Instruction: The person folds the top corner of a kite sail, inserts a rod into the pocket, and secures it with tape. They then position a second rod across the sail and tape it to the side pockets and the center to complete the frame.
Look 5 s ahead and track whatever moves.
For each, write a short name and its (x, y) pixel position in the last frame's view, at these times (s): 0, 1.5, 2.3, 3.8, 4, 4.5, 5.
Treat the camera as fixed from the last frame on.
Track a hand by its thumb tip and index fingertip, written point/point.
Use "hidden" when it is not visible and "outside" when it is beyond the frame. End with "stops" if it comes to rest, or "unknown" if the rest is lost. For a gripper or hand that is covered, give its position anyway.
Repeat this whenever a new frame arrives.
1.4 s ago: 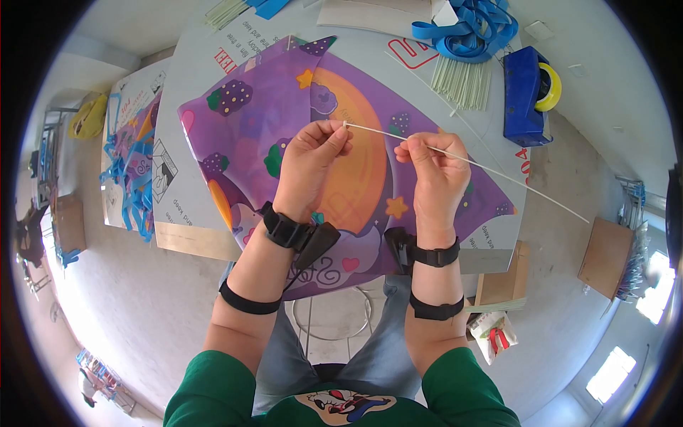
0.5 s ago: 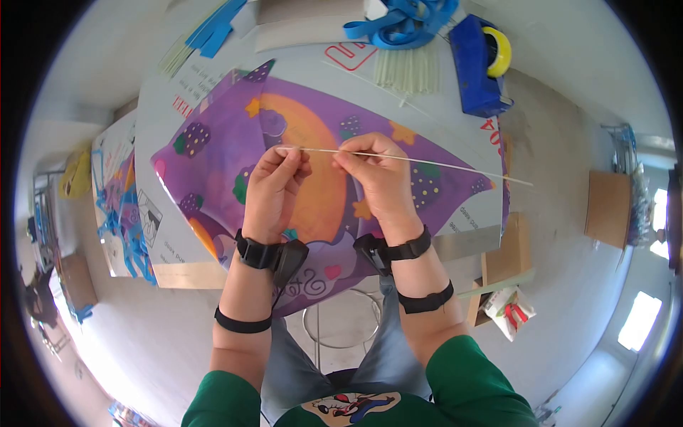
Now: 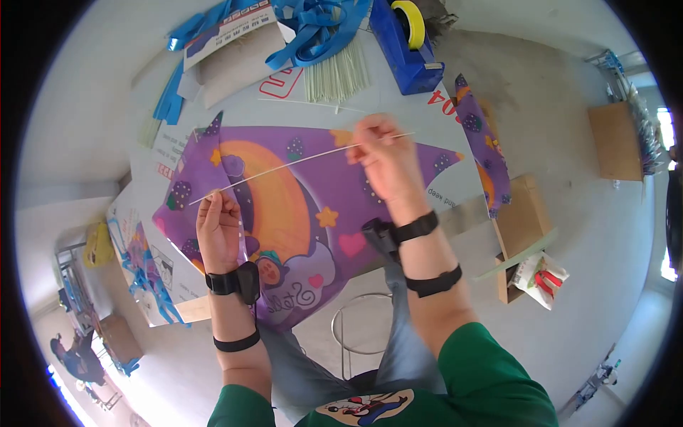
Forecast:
thin white rod with connector: (297, 162) (372, 148) (374, 136) stops
left hand: (215, 196)/(219, 194) (316, 159)/(317, 148) (342, 143)/(346, 133) (344, 141)/(348, 130) unknown
right hand: (361, 132)/(363, 126) (457, 152)/(458, 149) (448, 147)/(445, 144) (453, 146)/(455, 147) (450, 144)/(451, 146) (461, 145)/(459, 145) (455, 148)/(455, 147)

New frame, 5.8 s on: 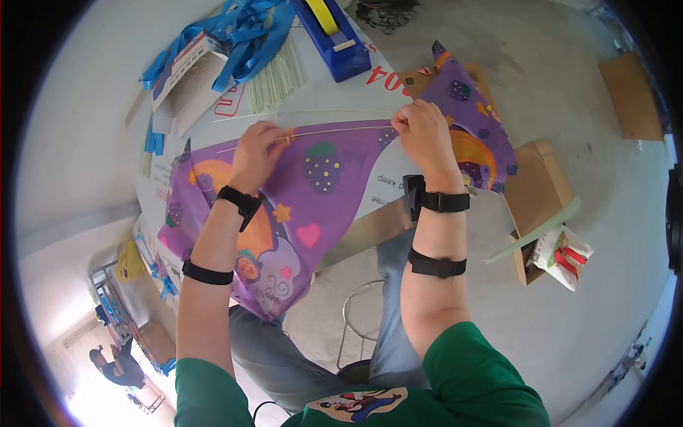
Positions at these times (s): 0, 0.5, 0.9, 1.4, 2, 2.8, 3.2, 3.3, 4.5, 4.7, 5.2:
thin white rod with connector: (303, 111) (303, 111) (303, 111) (303, 111) (303, 111) (303, 111) (302, 110) (303, 110) (186, 144) (236, 150) (385, 143)
strip of clear tape: hidden hidden hidden hidden hidden hidden hidden hidden (337, 31) (339, 48) (408, 243)
left hand: (286, 143)/(289, 132) (286, 144)/(288, 132) (286, 143)/(288, 133) (286, 143)/(288, 133) (285, 143)/(287, 132) (286, 144)/(285, 135) (248, 123)/(249, 116) (245, 121)/(247, 114) (176, 241)/(174, 229) (225, 273)/(229, 257) (394, 245)/(399, 237)
right hand: (403, 123)/(401, 125) (404, 126)/(402, 126) (403, 126)/(401, 126) (405, 124)/(403, 125) (400, 126)/(401, 125) (400, 125)/(403, 121) (400, 113)/(404, 109) (399, 109)/(403, 103) (338, 31)/(343, 33) (348, 40)/(353, 44) (430, 240)/(426, 241)

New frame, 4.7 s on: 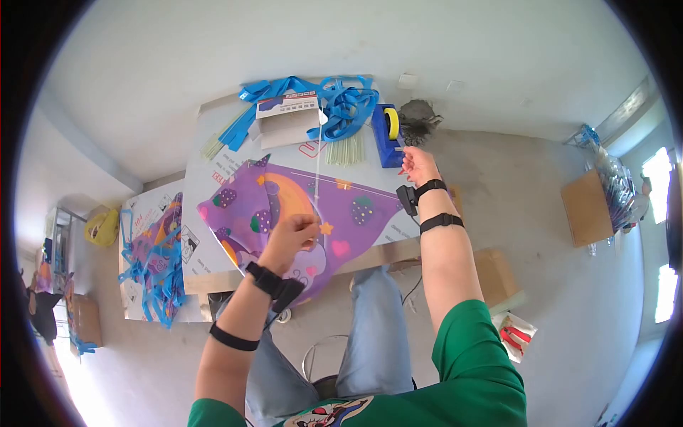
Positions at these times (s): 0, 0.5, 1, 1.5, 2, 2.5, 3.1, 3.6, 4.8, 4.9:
thin white rod with connector: (318, 176) (400, 210) (402, 215) (402, 213) (401, 215) (404, 214) (378, 211) hidden hidden hidden
strip of clear tape: (399, 149) (414, 246) (418, 278) (419, 278) (420, 283) (419, 280) (421, 278) (431, 273) (442, 269) (442, 272)
left hand: (315, 225)/(317, 220) (406, 247)/(408, 246) (410, 241)/(412, 239) (412, 237)/(413, 236) (411, 238)/(412, 236) (415, 240)/(416, 238) (388, 244)/(388, 242) (317, 174)/(317, 172) (390, 145)/(394, 153) (390, 146)/(394, 153)
right hand: (405, 147)/(406, 150) (426, 245)/(423, 247) (428, 271)/(428, 275) (427, 271)/(425, 272) (429, 277)/(427, 279) (426, 277)/(424, 280) (432, 277)/(431, 279) (441, 278)/(439, 279) (437, 284)/(440, 286) (437, 290)/(440, 292)

